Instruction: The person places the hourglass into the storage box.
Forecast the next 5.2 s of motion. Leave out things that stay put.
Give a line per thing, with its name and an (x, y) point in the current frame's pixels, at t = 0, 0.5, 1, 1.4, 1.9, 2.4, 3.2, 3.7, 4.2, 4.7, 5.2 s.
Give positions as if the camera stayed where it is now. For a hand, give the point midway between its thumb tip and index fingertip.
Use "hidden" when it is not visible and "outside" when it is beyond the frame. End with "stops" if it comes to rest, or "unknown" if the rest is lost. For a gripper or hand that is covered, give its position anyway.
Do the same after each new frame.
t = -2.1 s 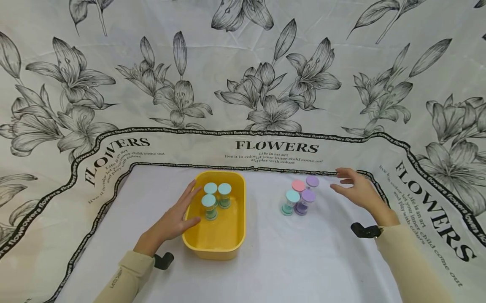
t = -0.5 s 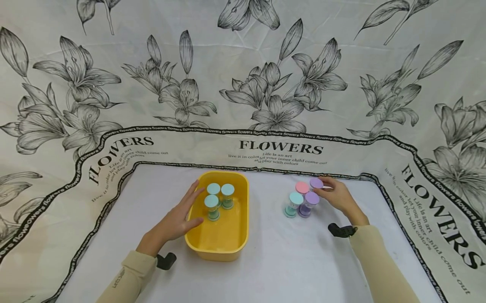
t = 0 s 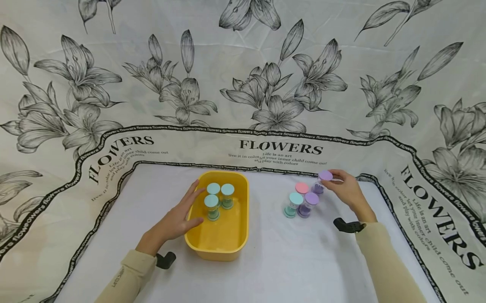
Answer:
purple hourglass: (322, 182) (319, 166) (290, 165) (269, 171) (246, 182) (231, 189) (224, 199) (224, 204) (223, 205) (224, 207) (225, 210)
right hand: (331, 175) (327, 159) (299, 159) (278, 165) (252, 176) (238, 184) (231, 195) (231, 201) (231, 203) stops

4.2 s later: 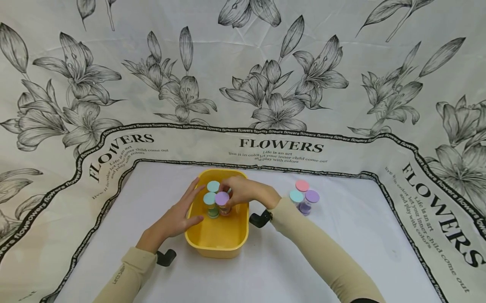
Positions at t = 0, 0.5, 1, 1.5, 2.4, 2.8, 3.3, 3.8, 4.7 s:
right hand: (230, 201) (231, 203) (231, 205) (234, 194) (303, 181) (322, 189) (329, 198) (321, 201) (314, 194)

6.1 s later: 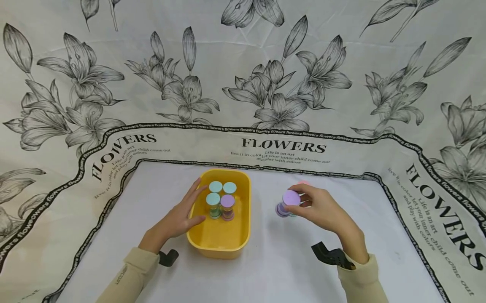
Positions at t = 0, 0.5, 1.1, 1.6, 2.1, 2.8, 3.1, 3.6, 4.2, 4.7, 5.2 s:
purple hourglass: (287, 204) (264, 197) (232, 206) (219, 217) (213, 222) stops
right hand: (294, 201) (269, 196) (237, 207) (224, 217) (218, 220) (215, 218) (214, 215) (215, 215) (258, 179) (311, 173) (320, 181)

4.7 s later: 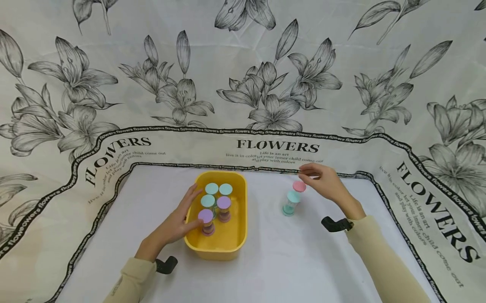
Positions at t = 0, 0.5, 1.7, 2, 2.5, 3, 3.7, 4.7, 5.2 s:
pink hourglass: (298, 189) (298, 189) (303, 186) (304, 176) (290, 169) (265, 171) (235, 189) (225, 222) (223, 226)
right hand: (305, 173) (314, 181) (312, 182) (313, 172) (298, 166) (273, 170) (243, 187) (234, 218) (230, 223)

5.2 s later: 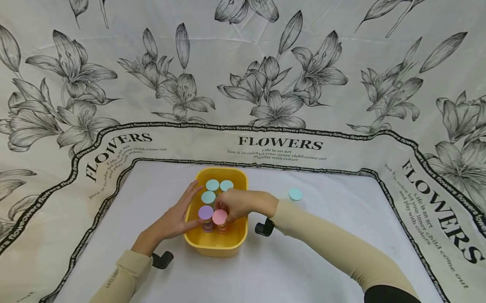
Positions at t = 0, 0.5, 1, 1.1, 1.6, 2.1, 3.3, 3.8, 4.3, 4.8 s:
pink hourglass: (221, 221) (223, 217) (223, 211) stops
mint green hourglass: (295, 196) (295, 196) (295, 196) (295, 196) (295, 196) hidden (293, 200) (292, 200) (284, 199) (271, 185)
right hand: (228, 219) (230, 217) (230, 212) (229, 212) (227, 210) (241, 186) (303, 192) (303, 193) (294, 192) (281, 180)

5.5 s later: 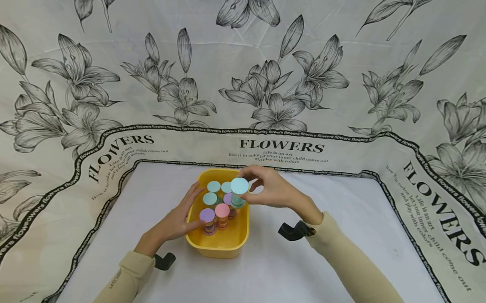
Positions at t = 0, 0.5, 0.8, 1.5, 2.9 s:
mint green hourglass: (238, 193) (224, 215) (222, 225) (222, 233) (224, 231)
right hand: (247, 188) (230, 210) (228, 222) (230, 230) (232, 220)

